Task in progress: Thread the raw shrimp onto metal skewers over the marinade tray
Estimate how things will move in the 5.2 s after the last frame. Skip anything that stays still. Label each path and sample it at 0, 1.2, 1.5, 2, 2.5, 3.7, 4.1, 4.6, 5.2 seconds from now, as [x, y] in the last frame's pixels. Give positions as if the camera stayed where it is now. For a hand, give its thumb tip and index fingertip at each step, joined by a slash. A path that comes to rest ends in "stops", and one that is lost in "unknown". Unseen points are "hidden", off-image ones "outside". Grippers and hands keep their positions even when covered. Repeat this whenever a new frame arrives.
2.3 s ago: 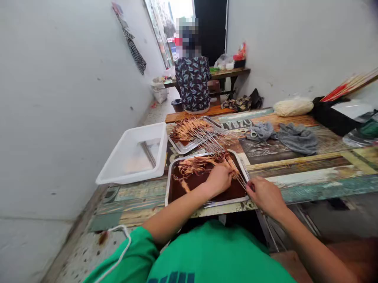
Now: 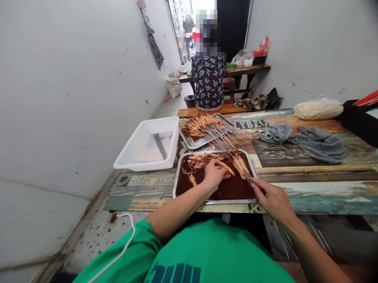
raw shrimp: [225, 167] [236, 168] [233, 165] [235, 170] [225, 158] [219, 151] stops
left hand: [229, 167]/[222, 165] [240, 169]/[238, 168] [236, 166]/[235, 165] [240, 171]/[241, 169] [227, 161]/[228, 159] [222, 152]/[224, 151] [225, 153]/[225, 152] stops

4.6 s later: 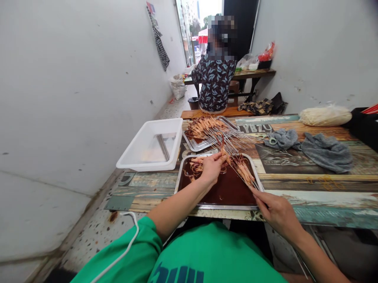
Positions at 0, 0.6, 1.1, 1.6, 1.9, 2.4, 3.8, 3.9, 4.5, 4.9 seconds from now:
raw shrimp: [223, 153] [224, 153] [225, 153] [227, 154] [226, 154] [227, 155] [229, 157] [229, 157] [233, 159] [236, 161]
left hand: [229, 155]/[229, 154] [229, 155]/[228, 153] [229, 157]/[230, 154] [231, 158]/[231, 156] [232, 156]/[231, 156] [233, 156]/[232, 157] [232, 156]/[232, 157] [232, 157]/[232, 158] [235, 161]/[236, 161] [240, 164]/[241, 164]

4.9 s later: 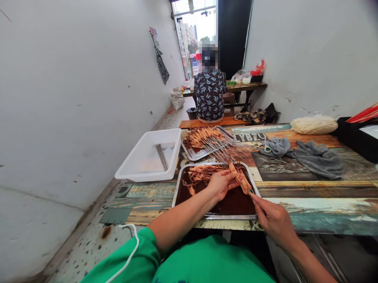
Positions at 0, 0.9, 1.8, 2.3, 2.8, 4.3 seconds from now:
left hand: [236, 172]/[237, 172] [229, 167]/[230, 168] [227, 167]/[229, 168] [228, 167]/[230, 168] [231, 168]/[232, 169] [226, 166]/[230, 167]

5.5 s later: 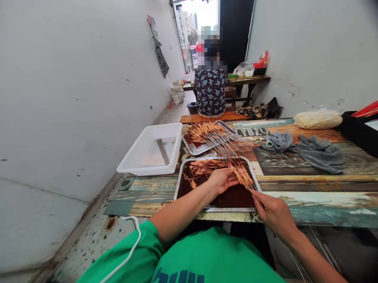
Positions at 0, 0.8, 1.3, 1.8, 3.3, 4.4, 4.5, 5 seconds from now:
raw shrimp: [193, 184] [193, 184] [196, 187] [184, 192] [196, 180] [220, 173] [220, 173] [218, 167]
left hand: [234, 169]/[237, 170] [196, 178]/[196, 180] [197, 186]/[195, 187] [193, 187]/[194, 187] [210, 170]/[213, 166] [222, 160]/[222, 161] [221, 160]/[221, 162] [226, 163]/[224, 161]
right hand: [256, 198]/[249, 191] [256, 198]/[256, 194] [259, 199]/[265, 206] [257, 194]/[262, 199] [253, 195]/[252, 190] [250, 203]/[242, 190] stops

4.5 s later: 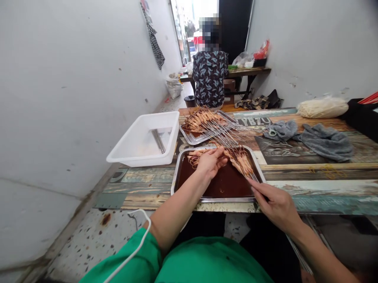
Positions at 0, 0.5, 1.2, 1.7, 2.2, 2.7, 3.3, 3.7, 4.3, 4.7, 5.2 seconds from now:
raw shrimp: [226, 153] [224, 147] [225, 146] [227, 148] [232, 149] [233, 152] [232, 153] [231, 153] [238, 160] [241, 164] hidden
left hand: [223, 148]/[223, 150] [228, 150]/[227, 148] [228, 148]/[228, 147] [231, 150]/[231, 150] [234, 151]/[234, 151] [237, 155]/[238, 154] [230, 151]/[230, 150] [227, 150]/[228, 149] [234, 156]/[235, 155] [238, 159]/[239, 159] [231, 161]/[231, 157]
right hand: [256, 192]/[246, 179] [258, 191]/[247, 179] [261, 190]/[249, 180] [260, 191]/[249, 180] [261, 189]/[251, 178] [262, 189]/[252, 177] [261, 191]/[251, 179] stops

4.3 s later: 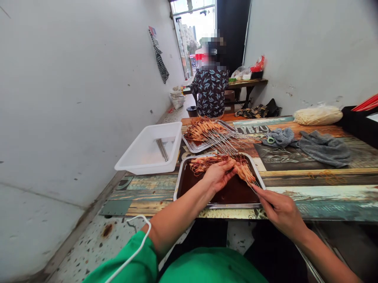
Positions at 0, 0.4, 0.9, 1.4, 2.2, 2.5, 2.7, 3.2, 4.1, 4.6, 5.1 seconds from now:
bunch of metal skewers with shrimp: [256, 186] [255, 186] [256, 188] [260, 194] [260, 196] [259, 195] [258, 195] [258, 196] [257, 196] [256, 196] [254, 191]
raw shrimp: hidden hidden hidden hidden hidden hidden [220, 162] [222, 170] [222, 172] [229, 179] [226, 165]
left hand: [233, 163]/[233, 161] [237, 166]/[238, 166] [230, 167]/[230, 164] [204, 170]/[207, 168] [202, 167]/[203, 169] unknown
right hand: [261, 197]/[250, 186] [260, 196]/[249, 186] [257, 194]/[251, 188] [262, 195]/[263, 194] [267, 198]/[267, 201] [264, 196]/[265, 200] [264, 195]/[262, 196] [265, 194]/[264, 198] [264, 196]/[264, 201] [263, 197]/[260, 194] [254, 197]/[245, 184]

